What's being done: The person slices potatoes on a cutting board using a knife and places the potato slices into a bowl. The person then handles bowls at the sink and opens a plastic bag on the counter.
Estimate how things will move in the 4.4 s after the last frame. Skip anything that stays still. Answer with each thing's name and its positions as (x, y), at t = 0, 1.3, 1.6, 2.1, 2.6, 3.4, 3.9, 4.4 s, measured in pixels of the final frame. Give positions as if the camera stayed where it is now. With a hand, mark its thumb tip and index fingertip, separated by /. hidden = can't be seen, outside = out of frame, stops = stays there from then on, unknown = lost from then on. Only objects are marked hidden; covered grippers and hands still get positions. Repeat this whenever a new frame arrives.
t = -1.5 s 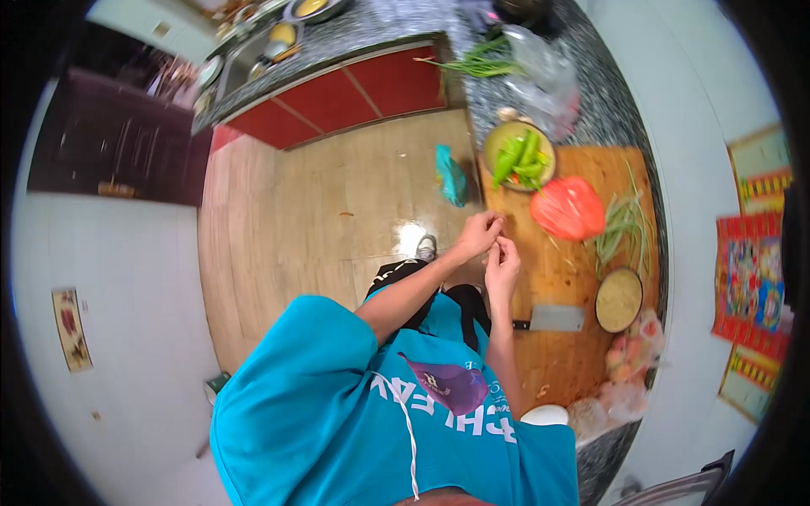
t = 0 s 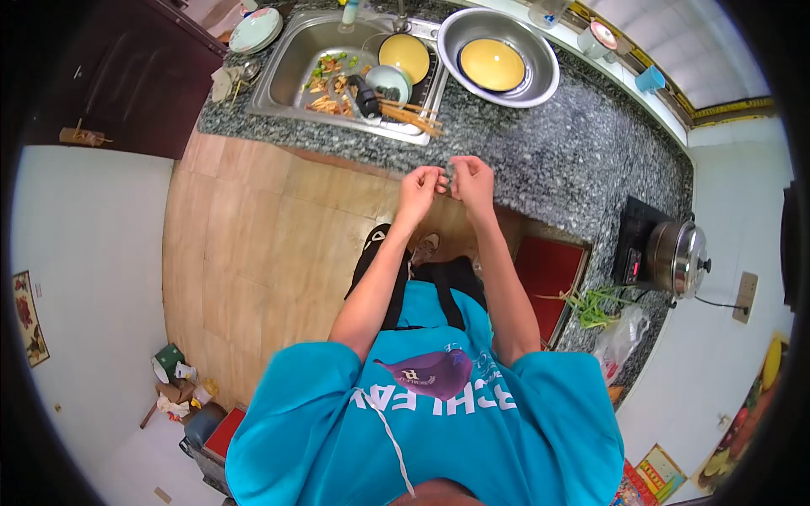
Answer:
yellow enamel bowl with blue rim: (491, 65) (520, 52) (553, 160) (506, 405) (481, 473) (505, 481) stops
left hand: (436, 170)/(443, 172) (467, 84)/(472, 93) (525, 141)/(523, 153) (510, 383)/(501, 381) (488, 465)/(480, 460) (511, 479)/(508, 473) (510, 503)/(512, 502) (525, 503)/(528, 499)
right hand: (456, 157)/(451, 161) (532, 80)/(535, 87) (537, 183)/(533, 181) (486, 411)/(484, 405) (467, 474)/(466, 470) (496, 487)/(492, 483) (503, 500)/(499, 499) (520, 505)/outside

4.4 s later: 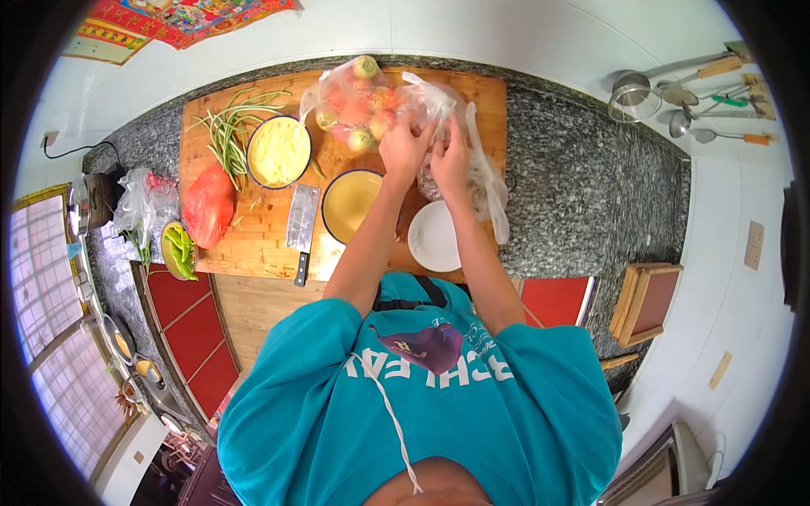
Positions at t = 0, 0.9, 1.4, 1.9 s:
left hand: (430, 125)/(417, 122) (381, 139)/(375, 143) (405, 144)/(408, 134) (414, 127)/(412, 117)
right hand: (440, 137)/(450, 117) (487, 144)/(489, 147) (434, 150)/(429, 136) (432, 131)/(432, 121)

